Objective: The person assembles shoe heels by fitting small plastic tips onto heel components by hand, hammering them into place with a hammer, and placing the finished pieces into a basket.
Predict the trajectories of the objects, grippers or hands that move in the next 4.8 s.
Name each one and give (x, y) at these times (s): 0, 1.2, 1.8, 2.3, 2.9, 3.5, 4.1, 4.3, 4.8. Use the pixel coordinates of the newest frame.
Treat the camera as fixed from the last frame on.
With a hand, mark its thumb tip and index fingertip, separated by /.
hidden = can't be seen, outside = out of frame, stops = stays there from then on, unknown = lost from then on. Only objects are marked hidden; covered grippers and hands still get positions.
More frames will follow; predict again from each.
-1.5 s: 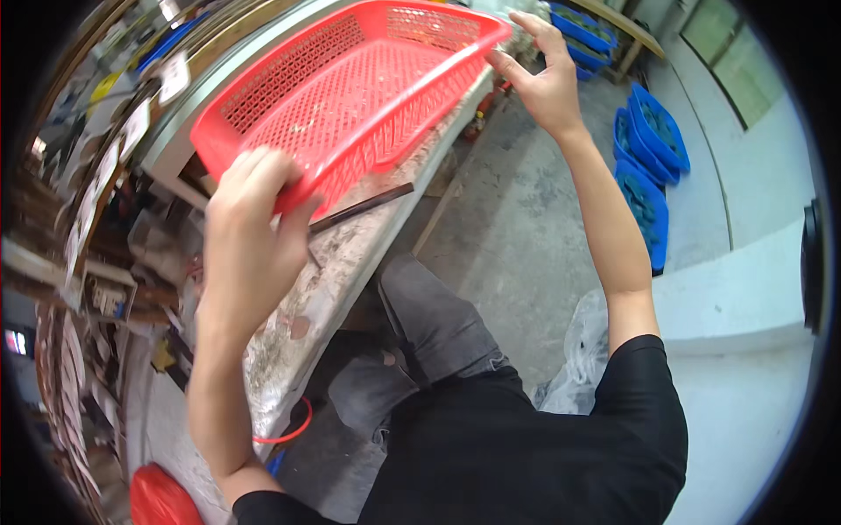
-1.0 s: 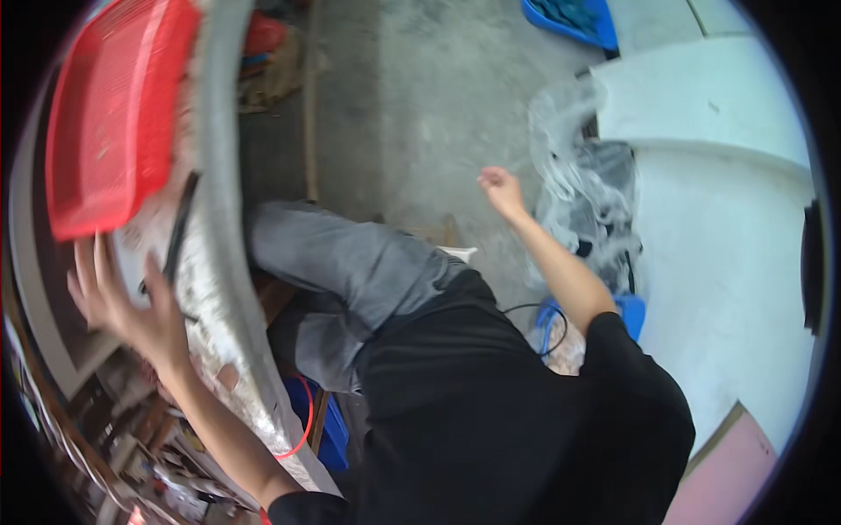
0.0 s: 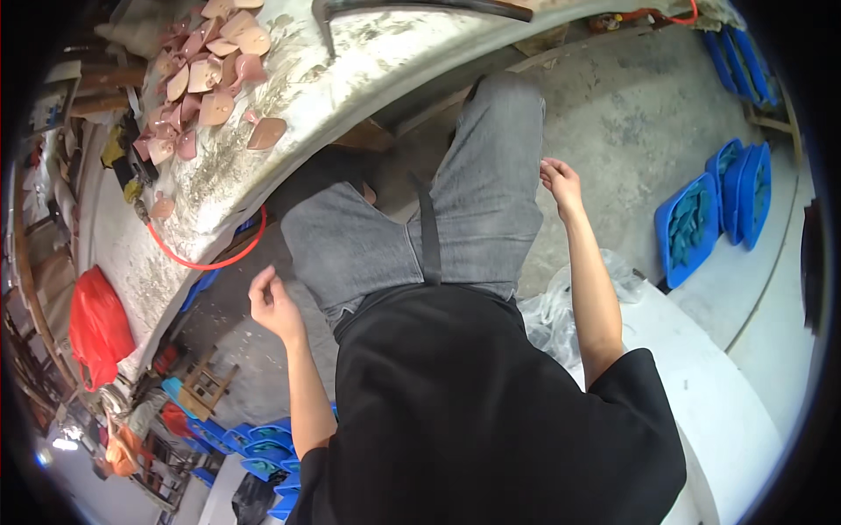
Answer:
pink shoe heel: hidden hidden hidden hidden hidden (444, 224) (444, 224) (450, 226) (394, 302)
left hand: (273, 275)/(271, 269) (423, 308)/(422, 305) (439, 279)/(438, 274) (419, 276)/(421, 271) (427, 309)/(425, 307) (456, 234)/(455, 230) (445, 225)/(448, 221) (444, 229)/(445, 220) (447, 277)/(448, 271)
right hand: (544, 161)/(542, 158) (173, 224)/(156, 222) (197, 222)/(178, 232) (202, 242)/(188, 247) (200, 242)/(191, 249) (171, 190)/(164, 194) (154, 188)/(148, 175) (153, 181)/(146, 170) (182, 200)/(173, 189)

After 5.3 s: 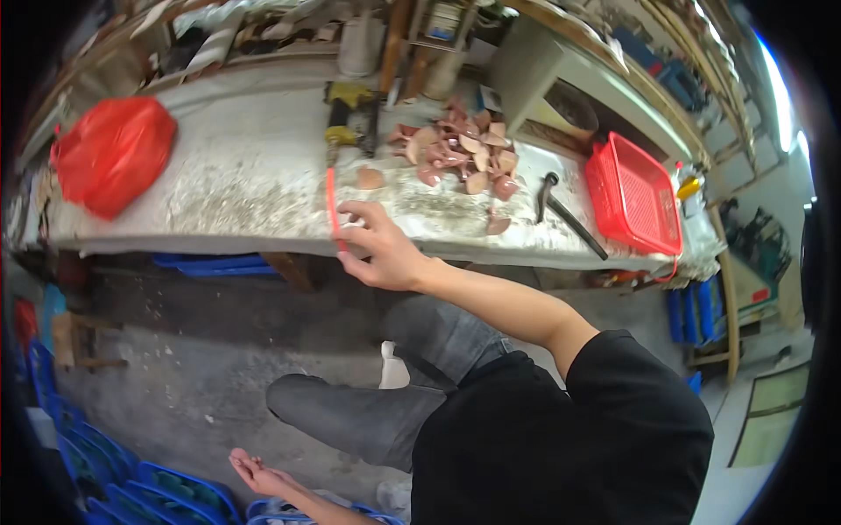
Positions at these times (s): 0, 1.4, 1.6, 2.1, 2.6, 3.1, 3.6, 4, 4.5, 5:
pink shoe heel: (255, 462) (416, 204) (423, 198) (414, 197) (429, 212) (435, 207) (448, 213) (444, 217) (424, 213) (407, 214)
pink shoe heel: hidden (456, 190) (450, 187) (459, 178) (449, 163) (462, 148) (463, 158) (475, 159) (554, 188) (647, 191)
left hand: (246, 459)/(235, 455) (425, 202)/(416, 200) (430, 191)/(418, 185) (424, 188)/(413, 188) (434, 215)/(430, 211) (446, 204)/(441, 202) (454, 209)/(449, 211) (452, 217)/(450, 212) (434, 212)/(430, 209) (417, 209)/(412, 212)
right hand: (349, 252)/(344, 237) (474, 201)/(485, 190) (471, 200)/(484, 193) (484, 190)/(493, 173) (467, 170)/(472, 158) (480, 149)/(486, 142) (462, 170)/(470, 140) (477, 166)/(488, 131) (558, 198)/(575, 168) (643, 194)/(659, 180)

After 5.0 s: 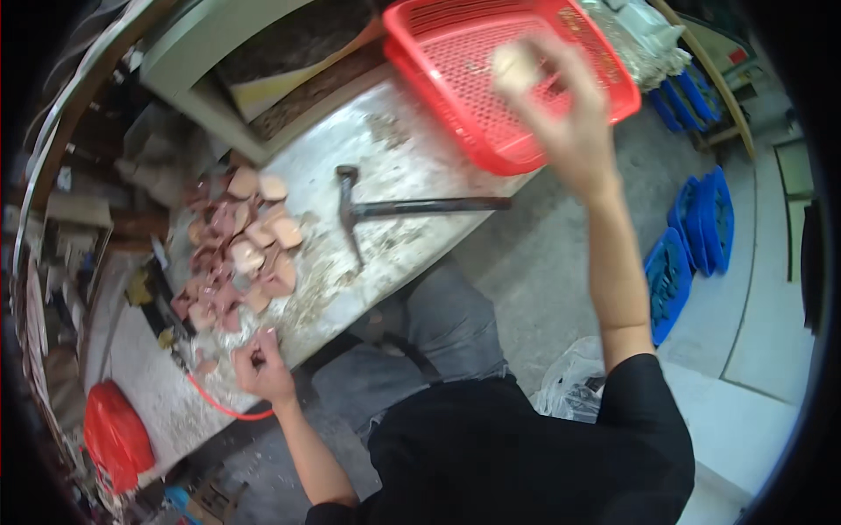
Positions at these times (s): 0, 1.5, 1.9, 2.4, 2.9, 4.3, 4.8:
pink shoe heel: (260, 346) (274, 336) (275, 314) (269, 315) (268, 315) (267, 314) (259, 329)
pink shoe heel: (515, 67) (515, 133) stops
small clear plastic heel tip: hidden (383, 147) (286, 308) (266, 315) (261, 316) (267, 308) (257, 322)
left hand: (263, 330)/(261, 341) (279, 330)/(270, 331) (278, 306)/(271, 314) (273, 313)/(265, 313) (274, 315)/(266, 311) (274, 309)/(252, 303) (260, 324)/(245, 319)
right hand: (506, 88)/(525, 37) (377, 151)/(377, 145) (289, 314)/(273, 306) (268, 319)/(253, 300) (264, 315)/(254, 307) (295, 320)/(265, 303) (439, 213)/(435, 190)

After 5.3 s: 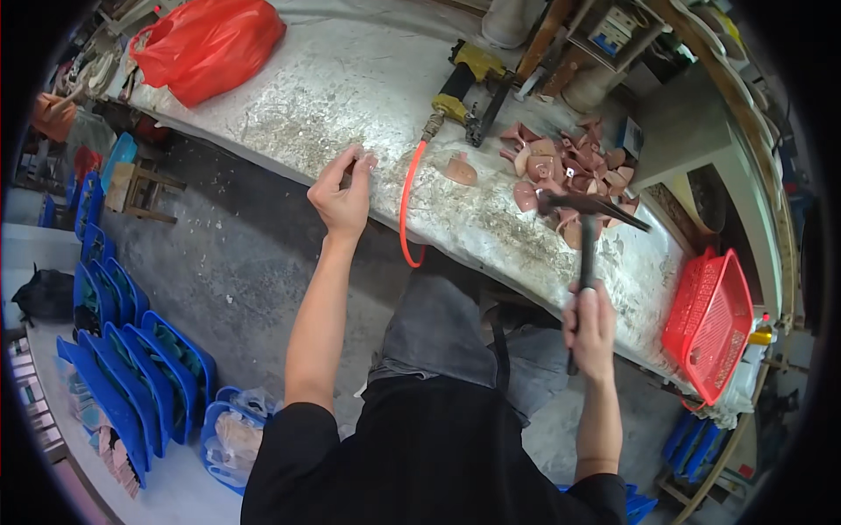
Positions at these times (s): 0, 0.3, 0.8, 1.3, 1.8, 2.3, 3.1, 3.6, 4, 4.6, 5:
black-handled hammer: (587, 243) (441, 172) (417, 147) (435, 155) (424, 169) (445, 157) (627, 297) (619, 287) stops
pink shoe heel: (361, 160) (371, 160) (371, 160) (381, 171) (376, 175) (372, 170) (461, 220) (618, 217) (712, 258) (722, 309) (722, 309)
small clear plastic heel tip: (367, 154) (376, 151) (376, 150) (390, 167) (389, 172) (384, 168) (473, 259) (665, 274) (724, 280) (721, 302) (721, 302)
small clear plastic heel tip: hidden hidden hidden hidden hidden hidden hidden hidden hidden (655, 282) (680, 319)
left hand: (364, 158)/(359, 149) (375, 156)/(364, 147) (374, 158)/(364, 149) (379, 167)/(366, 154) (374, 183)/(360, 161) (374, 180)/(360, 160) (488, 227)/(509, 246) (634, 245)/(656, 248) (732, 280)/(737, 270) (624, 201)/(622, 192) (651, 202)/(638, 193)
right hand: (585, 289)/(569, 290) (469, 228)/(467, 207) (436, 191)/(437, 156) (463, 211)/(463, 162) (439, 221)/(442, 171) (442, 217)/(450, 160) (629, 335)/(643, 317) (649, 282)/(667, 273) (650, 280)/(662, 277) (656, 284)/(655, 286) (680, 332)/(683, 301)

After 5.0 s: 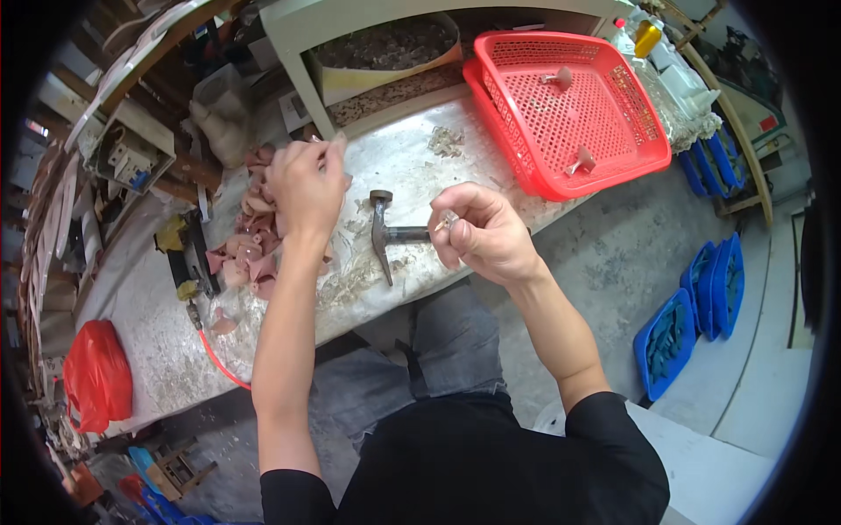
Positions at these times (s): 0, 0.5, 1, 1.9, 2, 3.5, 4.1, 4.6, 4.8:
black-handled hammer: (413, 235) (413, 235) (413, 235) (413, 235) (413, 235) (364, 252) (211, 348) (203, 343) (199, 358)
pink shoe heel: (328, 155) (304, 295) (321, 284) (326, 271) (327, 272) (220, 354) (228, 344) stops
small clear plastic heel tip: (447, 219) (407, 262) (336, 253) (318, 265) hidden (221, 348) (224, 336) (230, 331) (231, 337)
left hand: (340, 145)/(330, 151) (302, 312)/(297, 306) (303, 295)/(297, 292) (310, 288)/(299, 282) (308, 284)/(300, 280) (209, 360)/(202, 358) (213, 358)/(204, 357) (223, 357)/(203, 355) (223, 364)/(206, 361)
right hand: (463, 232)/(429, 200) (395, 284)/(369, 283) (307, 270)/(308, 264) (306, 294)/(290, 282) (309, 295)/(294, 282) (381, 288)/(376, 289) (227, 367)/(219, 345) (228, 370)/(209, 343) (222, 383)/(208, 356)

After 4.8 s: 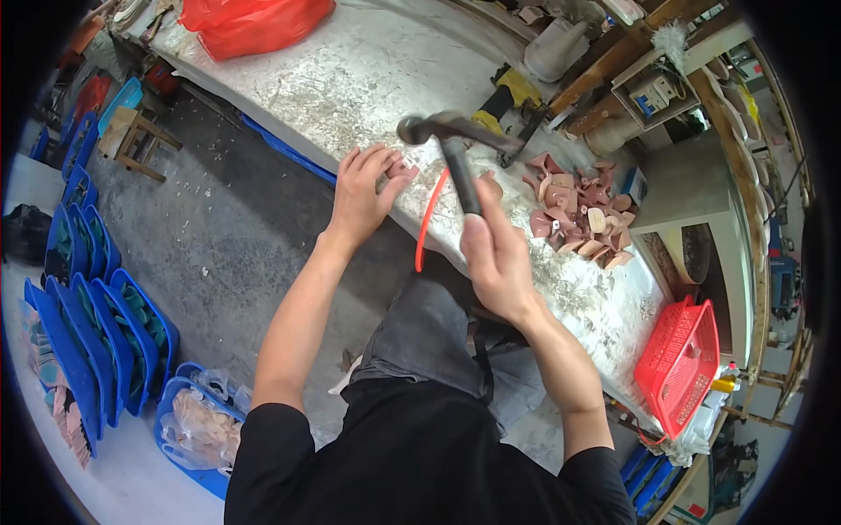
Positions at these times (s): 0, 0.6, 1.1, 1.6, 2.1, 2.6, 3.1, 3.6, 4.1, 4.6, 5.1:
black-handled hammer: (459, 167) (449, 185) (637, 331) (626, 314) (626, 314) (626, 314) (626, 314) (626, 314) (626, 314) (609, 309) (581, 250)
pink shoe heel: (399, 171) (393, 166) (442, 150) (695, 314) (669, 394) (669, 394) (669, 394) (669, 394) (669, 394) (669, 394) hidden
pink shoe heel: hidden hidden hidden hidden (609, 254) (603, 272) (573, 294) (572, 281) (575, 285) (575, 283) (401, 156)
small clear plastic heel tip: (414, 171) hidden hidden (703, 325) (674, 388) (674, 388) (674, 388) (674, 388) hidden hidden hidden
small clear plastic heel tip: hidden hidden hidden hidden (646, 311) (653, 361) (610, 309) (589, 284) (584, 285) (585, 283) (410, 151)
left hand: (406, 179)/(396, 154) (406, 174)/(398, 151) (449, 161)/(461, 149) (712, 346)/(716, 336) (607, 259)/(607, 248) (592, 276)/(604, 277) (577, 293)/(581, 287) (573, 282)/(577, 276) (581, 287)/(584, 275) (583, 288)/(589, 273) (408, 154)/(400, 137)
right hand: (465, 216)/(466, 179) (457, 220)/(458, 188) (621, 348)/(633, 338) (637, 317)/(646, 315) (646, 313)/(644, 310) (661, 371)/(652, 346) (609, 315)/(610, 299) (592, 293)/(595, 277) (616, 305)/(626, 285) (608, 341)/(621, 329) (581, 292)/(560, 286)

